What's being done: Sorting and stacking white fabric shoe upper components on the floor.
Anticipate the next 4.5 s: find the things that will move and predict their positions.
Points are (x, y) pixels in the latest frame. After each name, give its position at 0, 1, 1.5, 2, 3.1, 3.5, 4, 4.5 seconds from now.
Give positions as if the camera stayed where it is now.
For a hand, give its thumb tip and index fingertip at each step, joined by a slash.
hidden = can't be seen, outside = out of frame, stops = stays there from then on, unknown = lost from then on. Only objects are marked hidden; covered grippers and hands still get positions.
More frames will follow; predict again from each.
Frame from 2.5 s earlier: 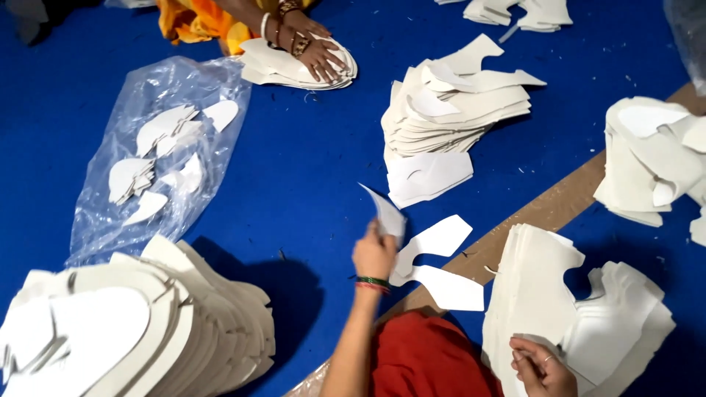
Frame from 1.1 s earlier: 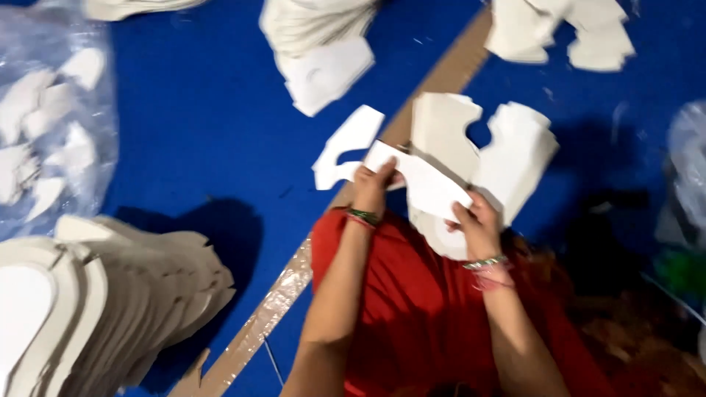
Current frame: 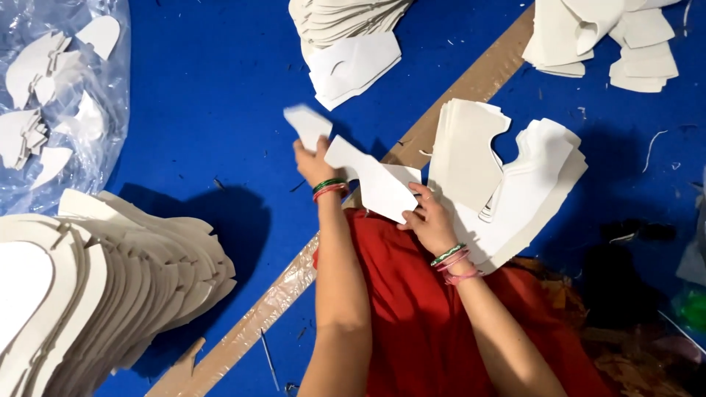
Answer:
white fabric side panel: (375, 182) (375, 238) stops
white fabric side panel: (309, 126) (325, 217) stops
small bundle of white fabric panels: (353, 68) (470, 180) (479, 160) (379, 190) (410, 202) stops
white fabric side panel: hidden hidden hidden (448, 158) (464, 205) (538, 264) (457, 215) (493, 222)
left hand: (327, 139)/(307, 134) (491, 243)/(507, 225) (478, 211)/(468, 181) (365, 211)/(365, 195) (422, 229)/(435, 218) (495, 275)/(501, 228) (459, 231)/(446, 207) (491, 253)/(486, 245)
right hand: (405, 213)/(410, 184) (417, 200)/(415, 181) unknown

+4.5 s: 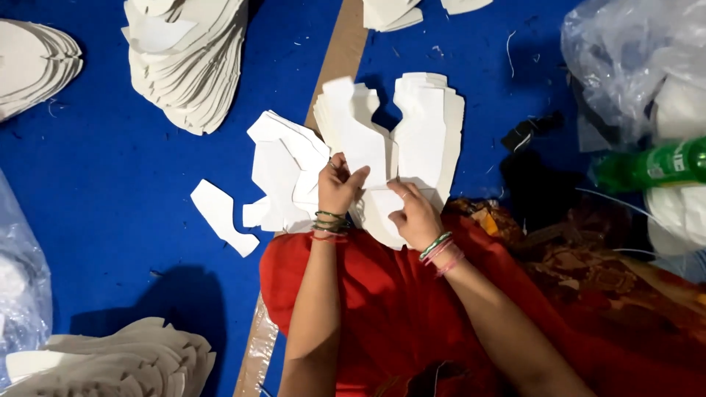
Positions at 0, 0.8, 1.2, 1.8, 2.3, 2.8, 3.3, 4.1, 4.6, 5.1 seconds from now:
white fabric side panel: (357, 138) (366, 154) (367, 155) (369, 154) (369, 156) (365, 151) (366, 154) (363, 149) (369, 149) (382, 139)
left hand: (366, 168)/(360, 163) (371, 172)/(361, 170) (372, 172)/(360, 169) (366, 155)/(351, 159) (364, 127)/(343, 113) (348, 123)/(342, 116) (351, 126)/(341, 104) (338, 127)/(331, 111) (361, 154)/(352, 142) (383, 173)/(382, 162)

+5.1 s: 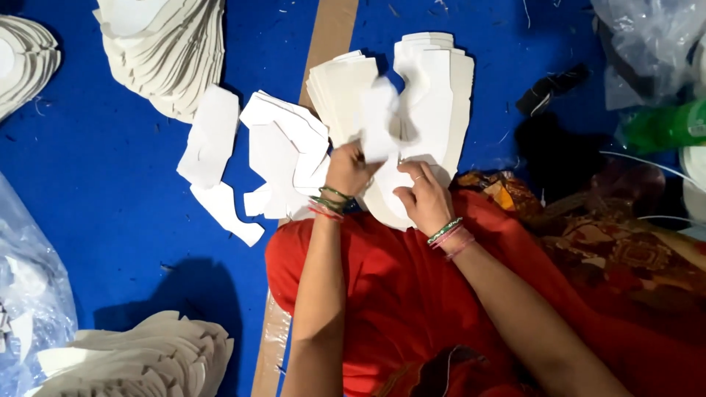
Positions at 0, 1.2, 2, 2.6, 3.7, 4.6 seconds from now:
white fabric side panel: (379, 124) (365, 134) (367, 138) (365, 133) (362, 126) (363, 124)
left hand: (382, 161)/(380, 149) (376, 158)/(364, 159) (366, 140)/(356, 135) (341, 90)/(333, 82) (332, 91)/(329, 74) (341, 104)/(299, 95)
right hand: (396, 192)/(404, 166) (395, 194)/(390, 176) (391, 200)/(385, 182) (394, 198)/(389, 180) (392, 195)/(388, 177) (413, 162)/(412, 148)

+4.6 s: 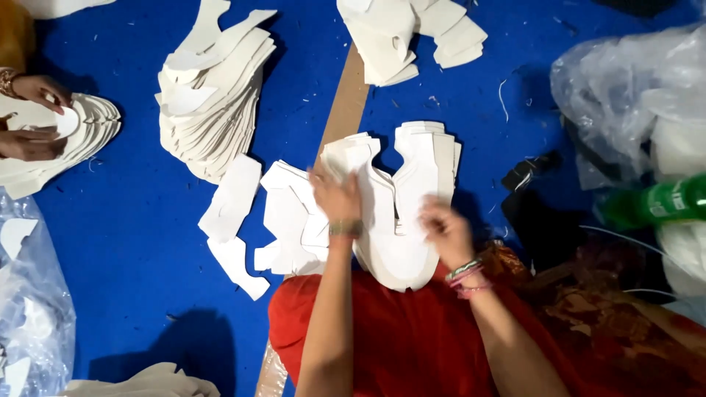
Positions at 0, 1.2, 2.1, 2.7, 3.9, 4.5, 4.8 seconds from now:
stack of U-shaped cream shoe uppers: (397, 210) (410, 201) (412, 256) (367, 244) (356, 242) (401, 233) (388, 224)
white fabric side panel: (373, 193) (361, 205) hidden hidden hidden hidden hidden
left hand: (356, 175)/(321, 164) (375, 241)/(361, 206) (351, 244)/(362, 230) (305, 226)/(325, 216) (296, 207)/(310, 190) (366, 258)/(358, 215) (360, 254)/(342, 211)
right hand: (415, 230)/(415, 218) (436, 229)/(449, 181) (459, 239)/(445, 213) (427, 239)/(407, 207) (392, 252)/(385, 221) (433, 252)/(438, 215) (485, 220)/(458, 205)

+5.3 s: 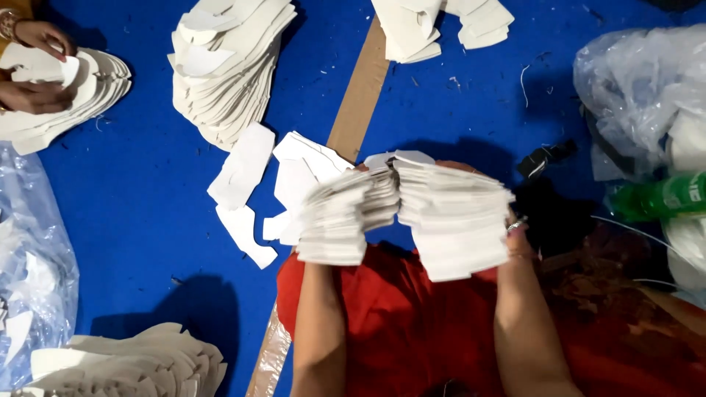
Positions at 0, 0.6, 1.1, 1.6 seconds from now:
stack of U-shaped cream shoe uppers: (399, 204) (413, 169) (411, 170) (408, 163)
left hand: (341, 184)/(363, 169) (394, 168)/(357, 169) (378, 176)/(360, 174) (408, 173)/(391, 147)
right hand: (480, 185)/(449, 172) (454, 156)/(455, 160) (471, 156)/(454, 151) (419, 182)/(434, 150)

